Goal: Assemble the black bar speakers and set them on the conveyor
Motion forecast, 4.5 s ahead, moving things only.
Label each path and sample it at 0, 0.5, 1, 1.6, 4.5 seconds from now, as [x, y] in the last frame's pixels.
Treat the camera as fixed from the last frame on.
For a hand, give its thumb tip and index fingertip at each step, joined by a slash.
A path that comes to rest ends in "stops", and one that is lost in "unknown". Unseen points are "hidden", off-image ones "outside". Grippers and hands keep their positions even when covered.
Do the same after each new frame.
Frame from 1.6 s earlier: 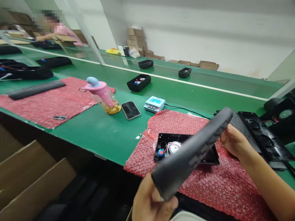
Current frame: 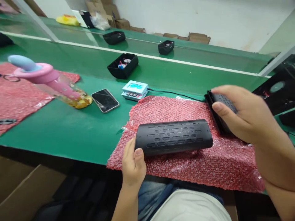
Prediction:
black speaker housing with drivers: [174, 150] [171, 150] [175, 142] [173, 145] hidden
black speaker grille cover: [174, 136] [172, 134] [175, 130] [177, 129] hidden
black speaker housing with drivers: [123, 66] [123, 66] [123, 66] [123, 66] [174, 72]
left hand: [139, 149]/[141, 135] [145, 147]/[145, 130] [168, 142]/[172, 124] [169, 146]/[174, 126] unknown
right hand: [210, 107]/[208, 98] [174, 122]/[179, 125] [185, 152]/[176, 118] [182, 148]/[175, 124] [163, 70]/[174, 73]

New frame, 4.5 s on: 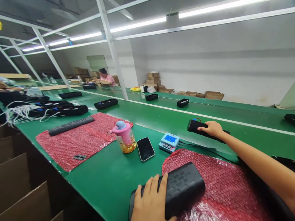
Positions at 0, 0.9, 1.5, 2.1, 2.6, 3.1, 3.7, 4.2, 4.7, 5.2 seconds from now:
black speaker housing with drivers: [206, 130] outside outside outside outside outside outside outside outside outside
right hand: [198, 128]/[206, 130] outside outside outside outside outside outside outside outside outside

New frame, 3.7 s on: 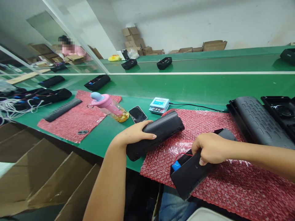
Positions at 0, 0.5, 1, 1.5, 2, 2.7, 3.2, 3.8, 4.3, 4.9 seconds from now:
black speaker housing with drivers: [158, 139] [159, 138] [161, 138] [162, 139] [156, 140] [154, 139] [155, 138] [149, 139] [151, 140] [155, 138]
black speaker grille cover: [157, 130] [157, 129] [159, 128] [160, 128] [155, 131] [153, 130] [155, 129] [150, 130] [150, 130] [155, 128]
black speaker housing with drivers: [197, 165] [197, 165] [198, 165] [197, 166] [196, 169] [195, 169] [198, 168] [203, 152] stops
black speaker grille cover: [281, 113] [281, 113] [281, 113] [281, 113] [281, 113] [281, 113] [281, 113] [281, 113] [293, 124] [233, 129]
left hand: [156, 135]/[155, 122] [156, 136]/[155, 122] [161, 134]/[154, 123] [163, 135]/[156, 126] [153, 139]/[154, 121] [152, 139]/[154, 121] [153, 139]/[155, 121] [152, 132]/[153, 119] [153, 134]/[152, 119] [153, 137]/[155, 120]
right hand: [202, 165]/[195, 161] [202, 165]/[195, 161] [204, 166]/[196, 163] [205, 166]/[197, 164] [205, 163]/[197, 165] [202, 161]/[196, 164] [204, 165]/[199, 167] [231, 140]/[224, 134] [289, 111]/[289, 113] [242, 140]/[234, 124]

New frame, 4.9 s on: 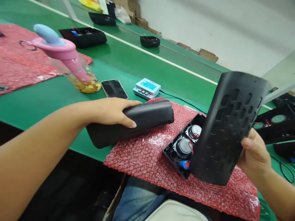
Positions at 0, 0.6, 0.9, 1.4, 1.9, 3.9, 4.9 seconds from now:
black speaker housing with drivers: [136, 125] [124, 127] [118, 131] [113, 134] [113, 133] [208, 73] [239, 85]
black speaker grille cover: [138, 112] [119, 115] [110, 120] [104, 124] [105, 123] [212, 67] [251, 79]
black speaker housing with drivers: [185, 146] [185, 146] [185, 146] [191, 159] [190, 160] [189, 130] [174, 138]
black speaker grille cover: [228, 129] [200, 144] [198, 143] [193, 143] [193, 143] [196, 124] [173, 131]
left hand: [135, 123]/[140, 104] [135, 125]/[143, 105] [136, 126]/[142, 104] [136, 126]/[142, 105] [137, 131]/[142, 105] [195, 85]/[194, 80] [208, 118]/[204, 119]
right hand: [242, 138]/[230, 124] [214, 147]/[225, 147] [205, 146]/[177, 143] [201, 151]/[171, 139] [198, 156]/[169, 141] [179, 130]/[176, 129] [204, 144]/[203, 140]

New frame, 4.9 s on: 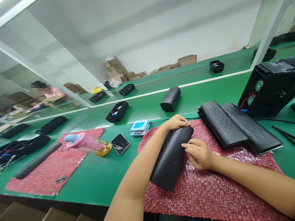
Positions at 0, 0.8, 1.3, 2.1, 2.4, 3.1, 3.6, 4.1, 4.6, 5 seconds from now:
black speaker housing with drivers: [174, 158] [173, 159] [175, 166] [175, 164] [174, 165] [176, 166] stops
black speaker grille cover: [166, 155] [165, 156] [168, 164] [167, 161] [166, 163] [169, 164] stops
left hand: [189, 126]/[191, 127] [185, 123]/[184, 126] [196, 134]/[190, 128] [193, 132]/[188, 129] [192, 130]/[187, 128] [193, 131]/[188, 128] stops
right hand: [190, 155]/[185, 154] [187, 169]/[181, 164] [190, 175]/[182, 166] [196, 186]/[181, 171] [195, 178]/[180, 167] [198, 179]/[180, 164] [195, 173]/[180, 158] [195, 171]/[182, 160] [193, 171]/[184, 163] [190, 172]/[181, 162]

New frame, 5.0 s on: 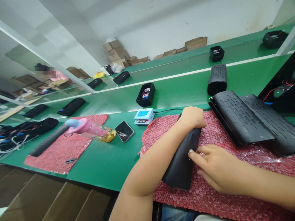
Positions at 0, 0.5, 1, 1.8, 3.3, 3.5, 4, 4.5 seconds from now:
right hand: [201, 169]/[189, 157] [201, 170]/[189, 158] [200, 170]/[189, 157] [210, 168]/[192, 153] [211, 162]/[189, 150] [212, 162]/[189, 151] [214, 161]/[188, 150] [215, 161]/[189, 151]

